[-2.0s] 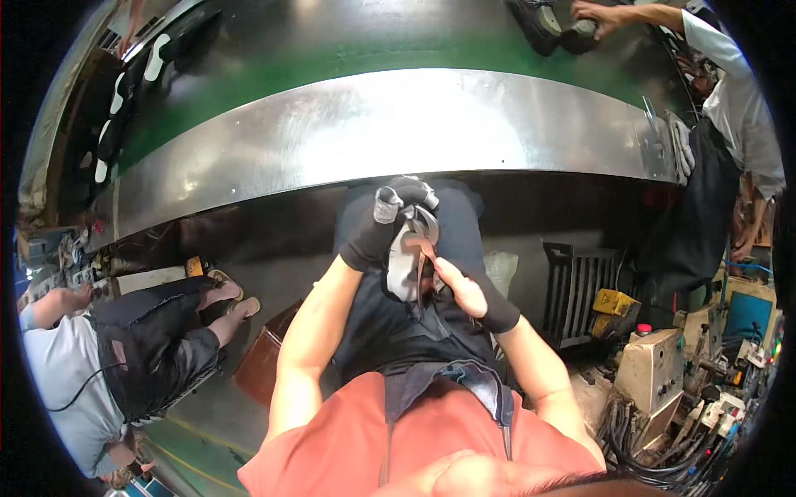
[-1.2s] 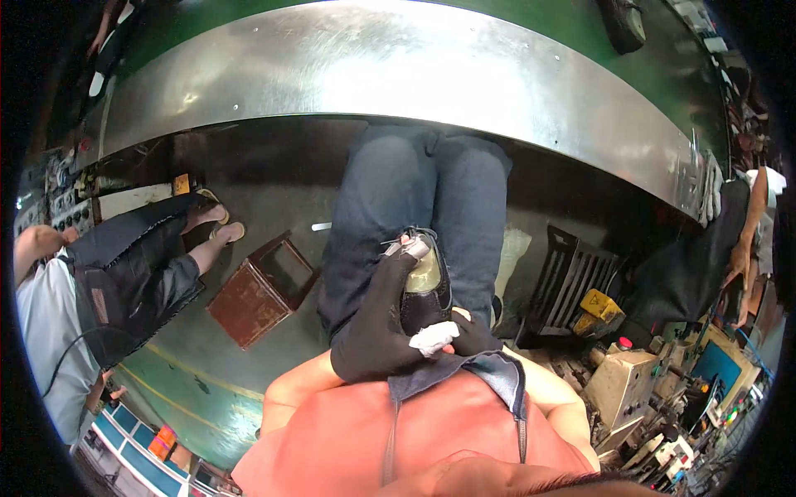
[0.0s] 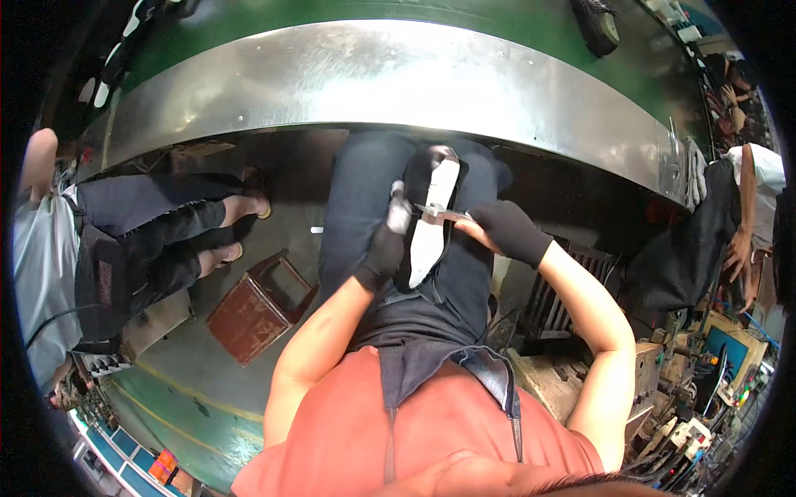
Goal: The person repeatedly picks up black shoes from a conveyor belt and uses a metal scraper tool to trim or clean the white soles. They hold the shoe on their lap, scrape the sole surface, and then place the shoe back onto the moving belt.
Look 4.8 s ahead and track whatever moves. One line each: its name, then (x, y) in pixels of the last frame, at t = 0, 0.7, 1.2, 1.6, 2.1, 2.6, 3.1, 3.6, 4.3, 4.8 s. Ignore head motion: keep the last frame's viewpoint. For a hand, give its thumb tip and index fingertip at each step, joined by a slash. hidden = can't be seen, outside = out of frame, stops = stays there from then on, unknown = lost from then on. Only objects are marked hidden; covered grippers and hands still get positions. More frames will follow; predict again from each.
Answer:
metal lasting pliers: (445, 216) (454, 263) (450, 260) (462, 271) (448, 249) (420, 283) (464, 225) (403, 306) (452, 215) (467, 258)
black shoe with white sole: (433, 217) (429, 226) (433, 222) (416, 224) (443, 209) (423, 198) (442, 212) (438, 208) (443, 214) (489, 56)
left hand: (424, 217)/(401, 187) (392, 255)/(416, 253) (429, 287)/(408, 235) (414, 220)/(395, 180) (429, 265)/(404, 223) (420, 228)/(395, 196) (416, 196)/(432, 196) (413, 189)/(429, 183) (446, 242)/(425, 177) (469, 48)/(465, 28)
right hand: (460, 227)/(475, 230) (461, 281)/(464, 289) (461, 274)/(470, 279) (471, 294)/(471, 304) (459, 264)/(478, 251) (441, 295)/(453, 282) (474, 242)/(492, 247) (423, 310)/(439, 290) (469, 242)/(472, 243) (468, 268)/(459, 288)

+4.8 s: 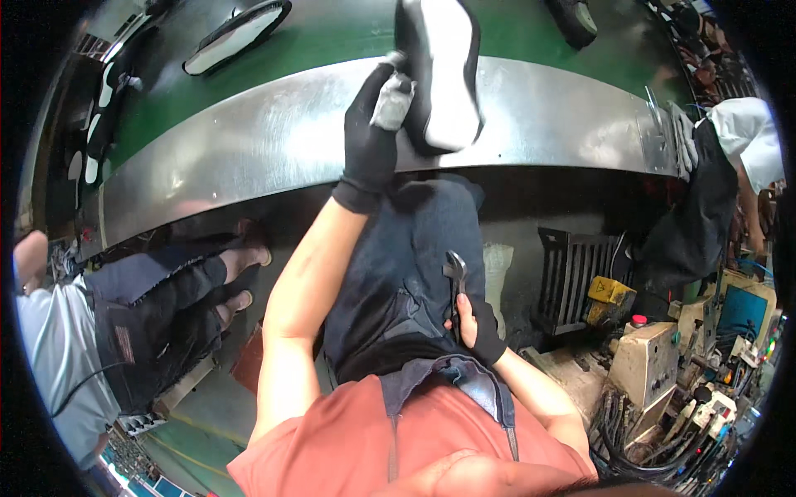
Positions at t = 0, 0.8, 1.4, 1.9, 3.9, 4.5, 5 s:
metal lasting pliers: (456, 286) (454, 295) (447, 281) (467, 279) hidden (439, 239) (436, 257)
black shoe with white sole: (442, 72) (493, 44) stops
black shoe with white sole: (238, 37) (235, 47) (265, 42) (395, 263) (373, 345) (408, 273) (409, 259)
left hand: (400, 91)/(397, 63) (197, 57)/(170, 63) (233, 87)/(239, 76) (402, 230)/(405, 201) (355, 292)/(402, 294) (421, 283)/(383, 245) (422, 273)/(389, 242)
right hand: (457, 296)/(453, 316) (451, 305)/(445, 325) (453, 292)/(442, 304) (474, 297)/(461, 319) (432, 359)/(435, 351) (447, 242)/(453, 258) (446, 276)/(461, 275)

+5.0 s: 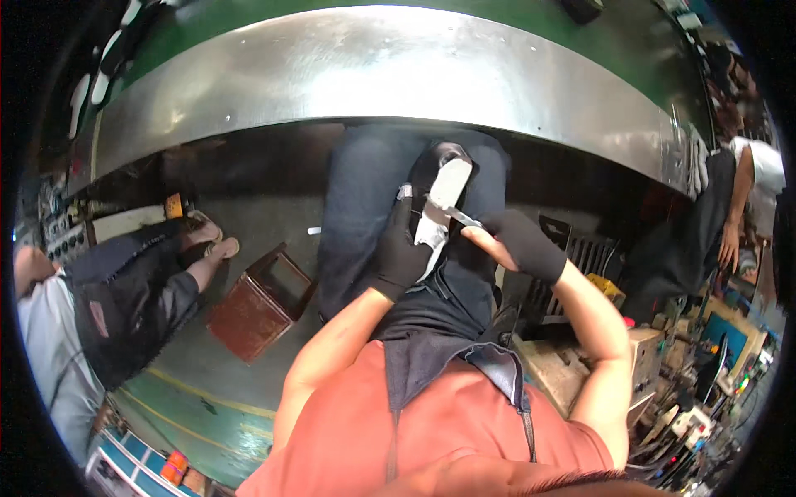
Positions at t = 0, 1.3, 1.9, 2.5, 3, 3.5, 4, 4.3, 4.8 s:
metal lasting pliers: (460, 217) (456, 248) (468, 299) (450, 257) (447, 255) (466, 232) (453, 259) (459, 251) (433, 270)
black shoe with white sole: (439, 211) (439, 211) (376, 243) (457, 200) (431, 181) (447, 203) (425, 192) (432, 200) (440, 203)
left hand: (438, 234)/(408, 196) (421, 251)/(411, 232) (372, 225)/(331, 168) (436, 262)/(405, 216) (423, 221)/(389, 186) (416, 190)/(425, 193) (424, 195)/(408, 168) (416, 181)/(429, 186) (448, 248)/(433, 190)
right hand: (470, 238)/(482, 240) (465, 269)/(471, 278) (483, 315)/(493, 314) (462, 267)/(483, 261) (466, 273)/(474, 268) (480, 254)/(493, 254) (462, 285)/(485, 275) (477, 269)/(492, 268) (457, 278)/(482, 268)

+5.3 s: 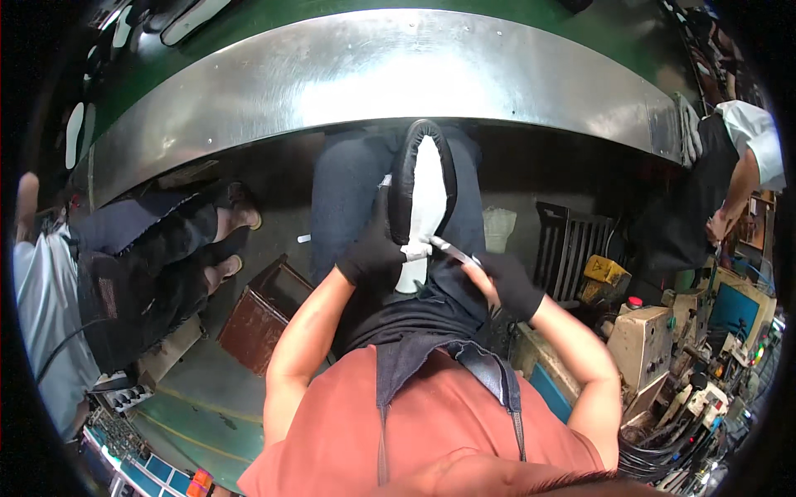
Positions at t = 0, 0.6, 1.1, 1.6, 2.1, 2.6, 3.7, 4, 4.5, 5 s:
metal lasting pliers: (458, 255) (470, 237) (479, 244) (477, 231) (476, 219) (464, 237) (434, 230) (422, 227) (438, 212) (447, 205)
black shoe with white sole: (424, 203) outside stops
black shoe with white sole: (195, 20) (195, 20) (195, 20) outside (304, 106) (418, 207) (405, 273) (403, 220) (422, 211) (414, 210)
left hand: (424, 248)/(389, 179) (459, 229)/(479, 206) (233, 28)/(207, 19) (239, 16)/(193, 23) (244, 122)/(237, 86) (417, 148)/(442, 164) (369, 242)/(412, 217) (377, 197)/(375, 174) (427, 240)/(387, 206) (405, 192)/(382, 173)
right hand: (464, 270)/(473, 273) (474, 250)/(460, 268) (480, 244)/(464, 263) (472, 210)/(456, 229) (476, 215)/(459, 233) (468, 260)/(456, 279) (429, 317)/(421, 300) (430, 227)/(423, 255) (448, 226)/(470, 229) (463, 217)/(484, 224)

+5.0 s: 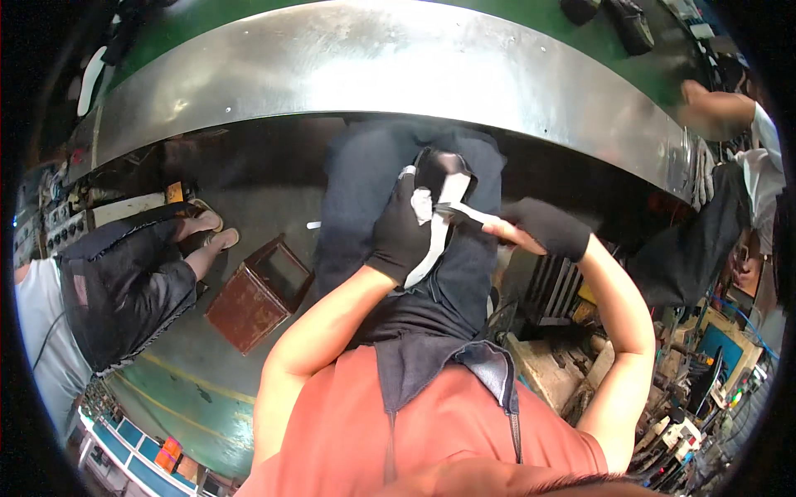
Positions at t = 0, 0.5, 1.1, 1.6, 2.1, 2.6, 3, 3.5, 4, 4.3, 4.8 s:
metal lasting pliers: (470, 214) (457, 262) (457, 293) (481, 263) (447, 244) (418, 329) (459, 234) (398, 337) (454, 261) (460, 237) (469, 269)
black shoe with white sole: (438, 214) (428, 227) (419, 235) (436, 218) (430, 199) (437, 199) (447, 208) (442, 205) (443, 209) (444, 213) (448, 198)
left hand: (429, 194)/(406, 170) (396, 253)/(413, 246) (380, 295)/(374, 241) (415, 252)/(406, 221) (425, 246)/(395, 208) (409, 205)/(409, 186) (414, 191)/(431, 195) (432, 209)/(424, 182) (418, 176)/(449, 189) (444, 209)/(427, 180) (455, 208)/(422, 147)
right hand: (486, 228)/(502, 237) (463, 284)/(465, 290) (473, 304)/(481, 300) (493, 289)/(488, 288) (458, 258)/(476, 243) (434, 321)/(441, 305) (478, 243)/(463, 264) (423, 355)/(440, 323) (465, 279)/(480, 280) (484, 270)/(488, 265) (472, 283)/(456, 299)

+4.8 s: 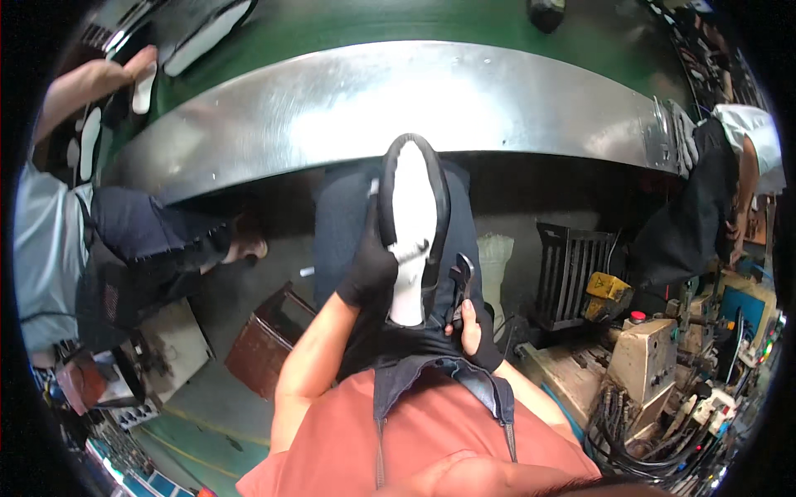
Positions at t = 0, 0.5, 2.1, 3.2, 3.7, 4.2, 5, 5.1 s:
metal lasting pliers: (460, 288) (449, 288) (456, 285) (406, 235) (423, 278) (423, 264) (424, 241) (424, 240)
black shoe with white sole: (413, 227) outside stops
black shoe with white sole: (206, 37) (206, 37) (277, 98) (400, 247) (409, 260) (403, 301) (412, 241) (409, 240)
left hand: (425, 235)/(389, 183) (428, 250)/(431, 228) (210, 152)/(214, 130) (367, 179)/(421, 197) (373, 239)/(427, 227) (363, 259)/(395, 235) (418, 261)/(379, 225) (416, 259)/(377, 224)
right hand: (464, 302)/(453, 319) (455, 298)/(446, 317) (466, 294)/(450, 318) (405, 266)/(401, 269) (419, 298)/(414, 293) (441, 349)/(430, 332) (440, 255)/(460, 250) (438, 252)/(460, 246)

